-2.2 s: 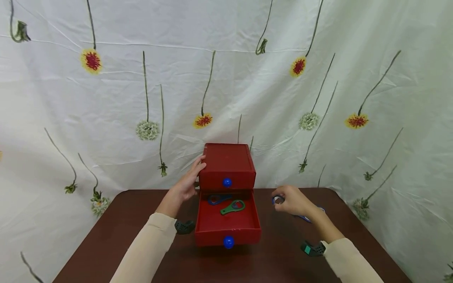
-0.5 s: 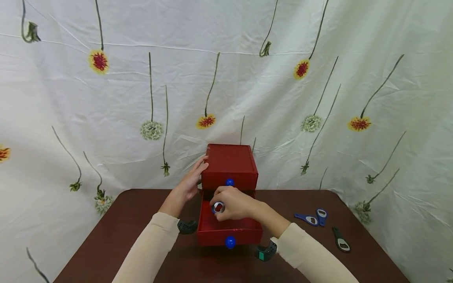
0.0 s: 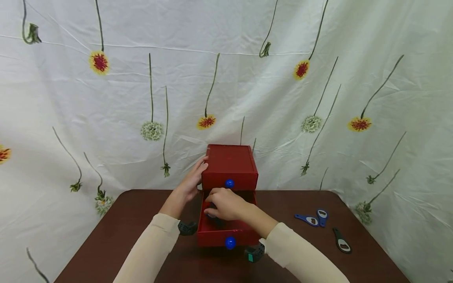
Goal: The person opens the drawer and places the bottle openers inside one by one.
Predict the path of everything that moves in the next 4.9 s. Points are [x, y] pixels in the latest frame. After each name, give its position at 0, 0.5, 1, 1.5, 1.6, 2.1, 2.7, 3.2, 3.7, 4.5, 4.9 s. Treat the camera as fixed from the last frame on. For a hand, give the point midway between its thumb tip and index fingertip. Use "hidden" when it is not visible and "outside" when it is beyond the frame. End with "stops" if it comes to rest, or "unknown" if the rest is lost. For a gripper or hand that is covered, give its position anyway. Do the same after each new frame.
red middle drawer with blue knob: [229, 227] [229, 227] [229, 227] [229, 227] [229, 227] [229, 227] [229, 227] [230, 226] [230, 224] [229, 217] [229, 214]
right hand: [196, 208] [203, 205] [210, 206] [215, 212] [216, 215] [220, 227] [224, 246] [220, 250] [221, 244] [220, 233] [220, 227]

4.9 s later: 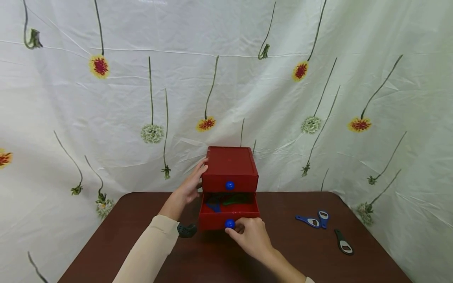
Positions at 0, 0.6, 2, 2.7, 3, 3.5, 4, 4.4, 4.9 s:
red middle drawer with blue knob: [229, 215] [230, 211] [229, 205] [229, 200] stops
right hand: [220, 229] [221, 224] [221, 214] [221, 209] [221, 208] [221, 208] [222, 216] [220, 222] [220, 222]

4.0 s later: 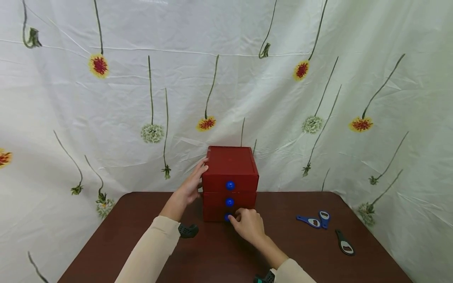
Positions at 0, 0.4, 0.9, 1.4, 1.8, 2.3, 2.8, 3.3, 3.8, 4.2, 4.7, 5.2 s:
red bottom drawer with blue knob: [228, 215] [228, 215] [228, 216] [229, 216] [229, 218] [229, 220] [229, 222] [229, 226] [229, 228] [229, 231] [229, 235] [229, 239]
right hand: [223, 216] [220, 222] [220, 222] [220, 225] [220, 227] [221, 231] [221, 235] [221, 242] [222, 245] [222, 250] [222, 260] [221, 269]

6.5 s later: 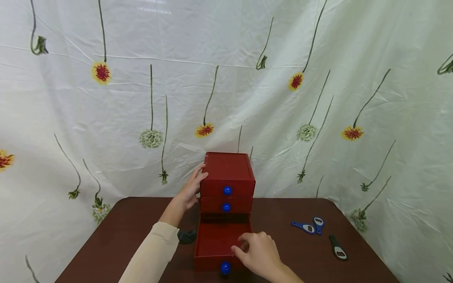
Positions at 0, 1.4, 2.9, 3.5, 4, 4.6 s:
blue bottle opener: [304, 227] [304, 227] [301, 224] [291, 217] [277, 212] [264, 214]
right hand: [225, 245] [268, 216] [290, 225] [281, 217] [266, 213] [255, 214]

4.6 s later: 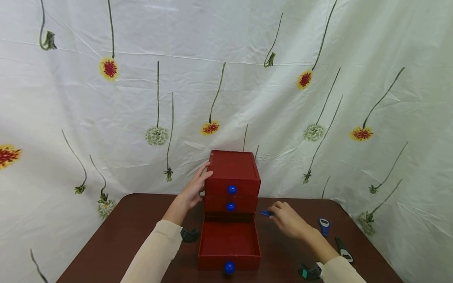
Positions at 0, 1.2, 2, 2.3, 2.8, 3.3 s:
blue bottle opener: [270, 214] [226, 233] [221, 229] [224, 227] stops
right hand: [260, 214] [218, 233] [211, 230] [218, 228] [230, 225] [243, 221]

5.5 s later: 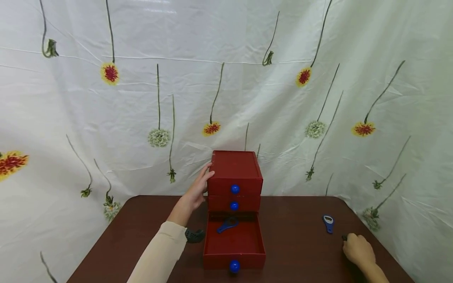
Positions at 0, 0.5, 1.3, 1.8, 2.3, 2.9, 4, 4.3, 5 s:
black bottle opener: [347, 240] [344, 237] [314, 221] [305, 221] [284, 220] [258, 221] [241, 229] stops
right hand: [338, 247] [329, 238] [301, 222] [291, 221] [271, 219] [245, 222] [234, 224] [241, 220] [261, 212]

